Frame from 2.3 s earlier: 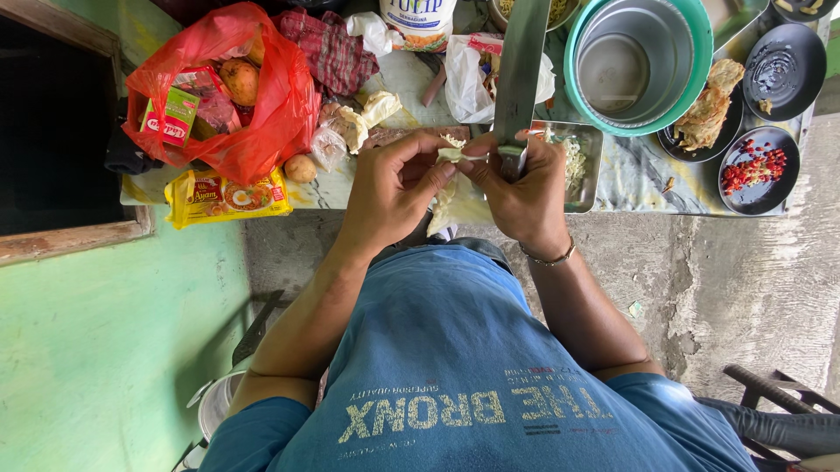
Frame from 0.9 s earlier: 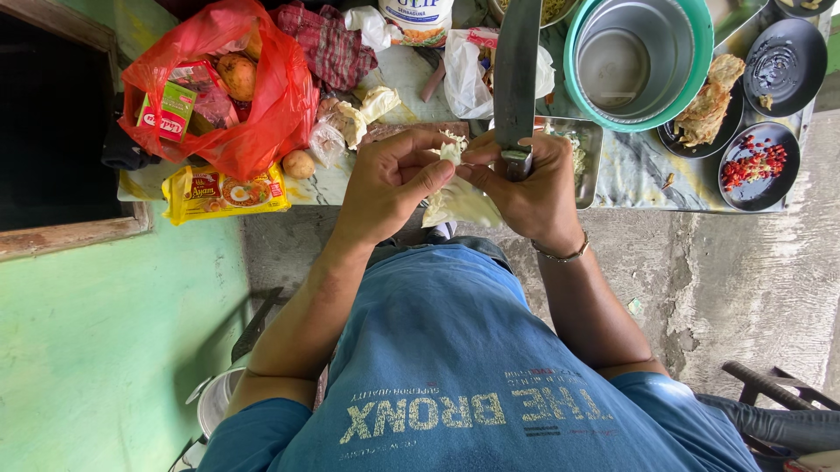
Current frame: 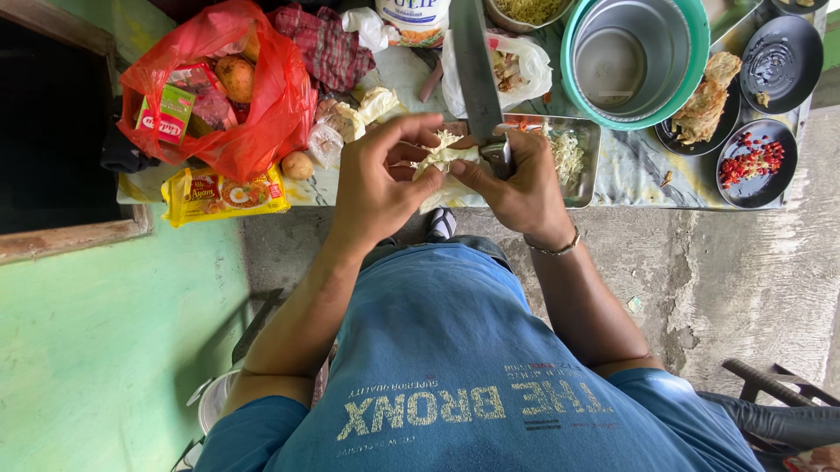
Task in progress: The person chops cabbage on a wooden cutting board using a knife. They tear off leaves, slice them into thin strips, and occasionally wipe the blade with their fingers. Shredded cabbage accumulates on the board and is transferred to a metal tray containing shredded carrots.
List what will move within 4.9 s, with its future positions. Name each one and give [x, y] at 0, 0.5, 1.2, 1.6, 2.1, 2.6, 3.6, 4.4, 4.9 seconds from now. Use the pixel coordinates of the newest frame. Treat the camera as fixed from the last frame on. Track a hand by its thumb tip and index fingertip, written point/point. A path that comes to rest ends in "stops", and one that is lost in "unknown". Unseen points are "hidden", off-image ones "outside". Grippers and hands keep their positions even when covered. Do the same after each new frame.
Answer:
kitchen knife: [478, 79] [471, 71] [478, 75] [475, 80] [475, 93] [477, 100] [436, 171] stops
cabbage leaf: [446, 168] [437, 167] [433, 157] [441, 161] [449, 159] [437, 160] [401, 155] [423, 161] [427, 160]
left hand: [442, 171]/[443, 131] [430, 169]/[438, 148] [431, 168]/[433, 145] [439, 165]/[446, 148] [456, 166]/[462, 148] [444, 162]/[443, 147] [399, 156]/[395, 151] [420, 163]/[420, 157] [422, 169]/[423, 163]
right hand: [453, 164]/[460, 151] [459, 162]/[451, 145] [443, 165]/[445, 152] [456, 160]/[459, 150] [462, 166]/[465, 147] [454, 160]/[457, 154] [446, 195]/[445, 167] stops

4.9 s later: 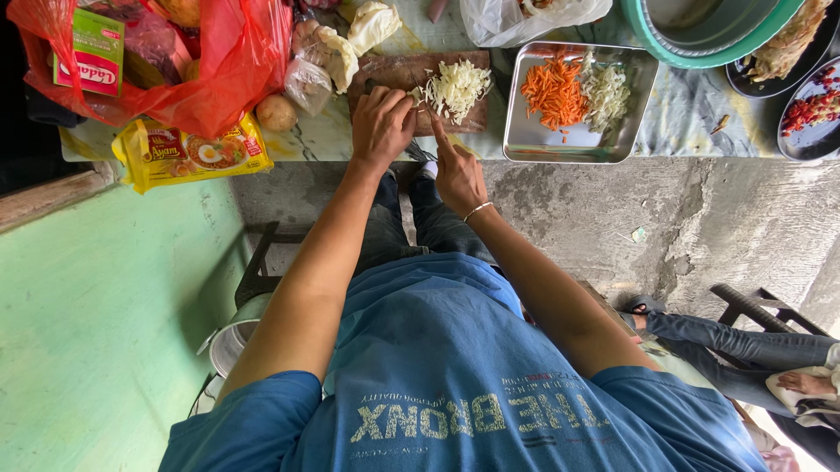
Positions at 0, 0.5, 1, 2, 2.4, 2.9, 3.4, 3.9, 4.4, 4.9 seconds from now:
right hand: [438, 149]/[436, 116] [441, 151]/[438, 116] [452, 160]/[450, 129] [455, 162]/[452, 129] [440, 156]/[439, 123] [454, 164]/[454, 130] [439, 157]/[434, 121] [443, 162]/[439, 129] [436, 156]/[432, 121] [441, 162]/[437, 129]

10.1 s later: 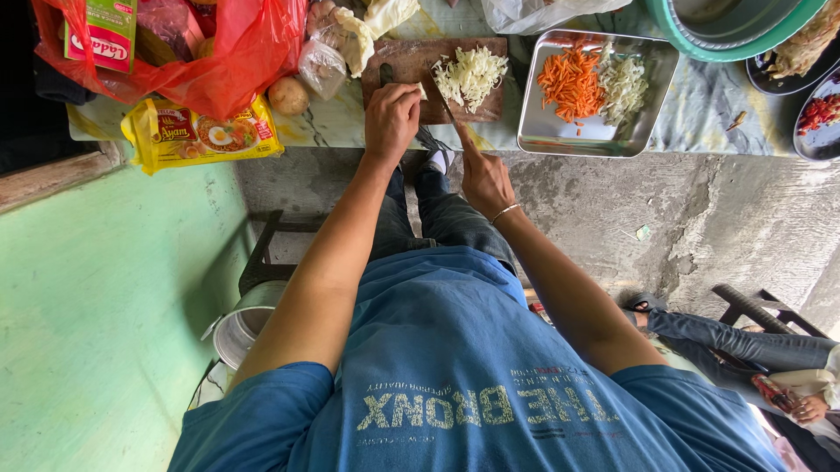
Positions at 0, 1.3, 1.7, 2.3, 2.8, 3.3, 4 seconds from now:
kitchen knife: [446, 108] [427, 105] [449, 117] [425, 107] [444, 116] [432, 107] [435, 114]
right hand: [464, 152]/[460, 118] [445, 150]/[441, 116] [470, 157]/[461, 124] [448, 147]/[439, 114] [460, 149]/[453, 121] [449, 147]/[443, 114] [454, 154]/[448, 122]

